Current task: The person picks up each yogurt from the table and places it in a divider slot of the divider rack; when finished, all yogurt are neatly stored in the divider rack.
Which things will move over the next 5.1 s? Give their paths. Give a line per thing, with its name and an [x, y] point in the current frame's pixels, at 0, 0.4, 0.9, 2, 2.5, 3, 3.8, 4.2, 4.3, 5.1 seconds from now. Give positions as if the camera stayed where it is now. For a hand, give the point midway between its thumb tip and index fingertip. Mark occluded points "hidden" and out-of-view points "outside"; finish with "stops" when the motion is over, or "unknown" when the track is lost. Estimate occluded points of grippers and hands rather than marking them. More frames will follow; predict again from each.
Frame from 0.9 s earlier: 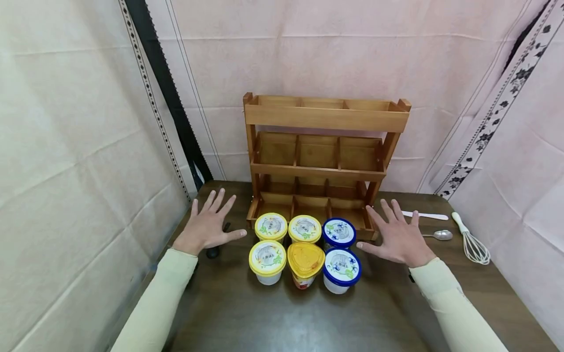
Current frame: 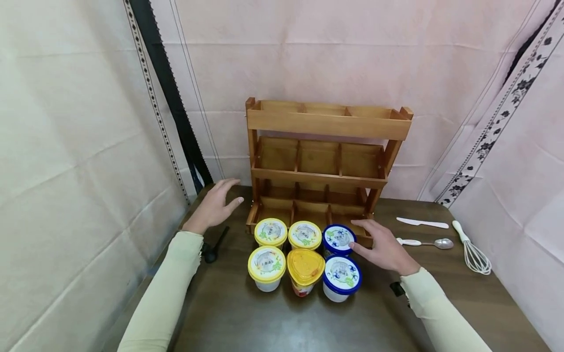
blue-lidded yogurt cup: [338, 242] [338, 242] [338, 242] [340, 233] [343, 220] [346, 214] [346, 219] stops
left hand: [239, 189] [244, 173] [247, 158] [249, 156] stops
right hand: [348, 233] [343, 235] [342, 240] [346, 230] [348, 216] [352, 211] [350, 219] [352, 218] [351, 218] [343, 253]

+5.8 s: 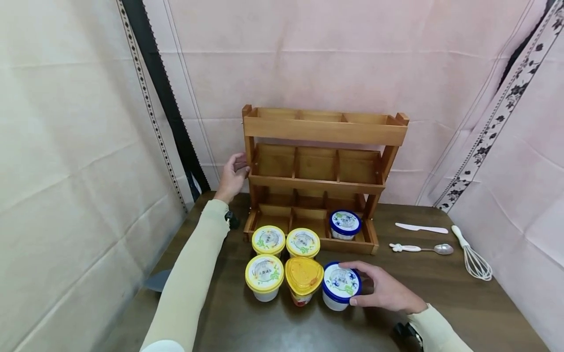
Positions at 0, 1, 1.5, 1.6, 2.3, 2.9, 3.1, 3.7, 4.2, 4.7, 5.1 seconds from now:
blue-lidded yogurt cup: [340, 286] [346, 261] [342, 231] [341, 226] [326, 208] [313, 208] [312, 207] [306, 215] stops
right hand: [343, 282] [348, 257] [344, 228] [343, 223] [326, 207] [314, 206] [313, 205] [306, 213] [307, 213] [307, 221] [308, 235]

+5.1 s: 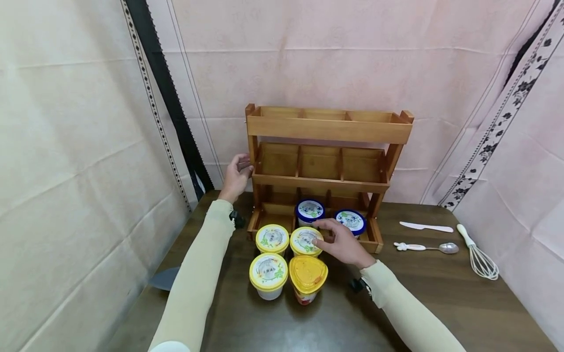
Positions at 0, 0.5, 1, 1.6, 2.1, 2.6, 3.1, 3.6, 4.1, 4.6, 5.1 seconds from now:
round yellow-lidded yogurt cup: [307, 243] [307, 243] [307, 243] [306, 244] [309, 239] [308, 224] [297, 215] [288, 207] [281, 204] [271, 208] [268, 212]
right hand: [311, 233] [312, 243] [312, 245] [311, 245] [313, 238] [314, 222] [302, 214] [292, 205] [285, 202] [275, 207] [272, 211]

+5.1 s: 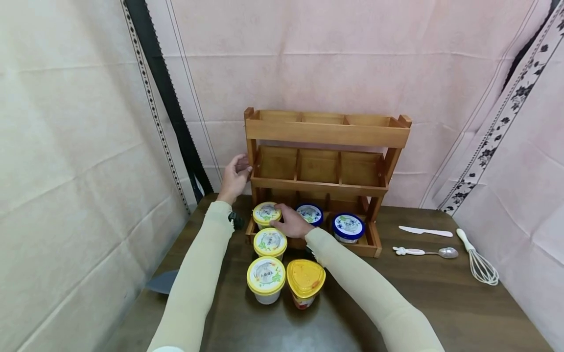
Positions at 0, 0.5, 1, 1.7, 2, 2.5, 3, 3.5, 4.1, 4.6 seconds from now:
yogurt cup with triangular yellow lid: [305, 284] [305, 284] [305, 284] [305, 284] [305, 284] [305, 284] [305, 282] [305, 284] [306, 279] [311, 264]
right hand: [271, 214] [271, 214] [277, 214] [295, 230] [302, 240] [305, 256] [307, 273] [307, 280] [308, 275] [315, 261]

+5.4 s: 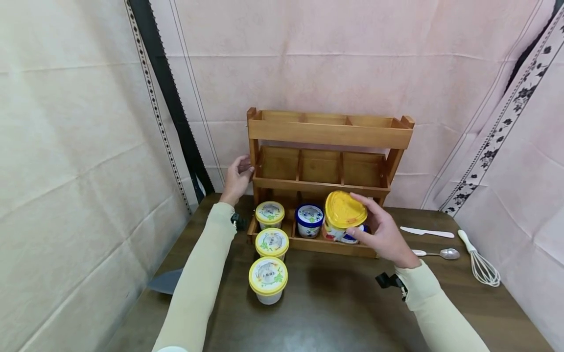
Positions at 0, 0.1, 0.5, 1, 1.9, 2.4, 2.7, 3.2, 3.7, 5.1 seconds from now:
yogurt cup with triangular yellow lid: [343, 215] [347, 208] [359, 185] [369, 171] stops
right hand: [347, 213] [351, 205] [365, 185] [374, 172] [373, 167] [375, 169] [380, 174] [371, 196] [342, 215] [283, 262]

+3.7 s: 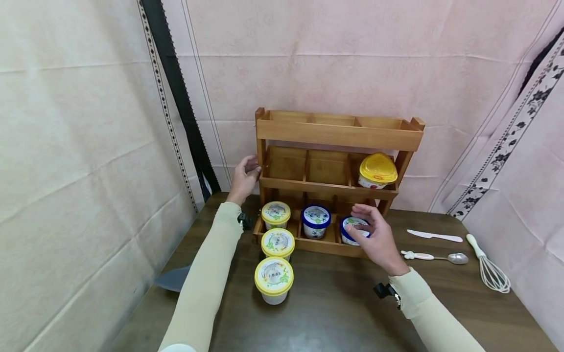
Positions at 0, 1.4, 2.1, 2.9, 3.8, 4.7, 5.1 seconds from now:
round yellow-lidded yogurt cup: [274, 280] [274, 280] [274, 280] [281, 277] [305, 229] [326, 184] [329, 171]
right hand: [349, 217] [289, 262] [279, 279] [287, 274] [310, 229] [330, 186] [333, 173]

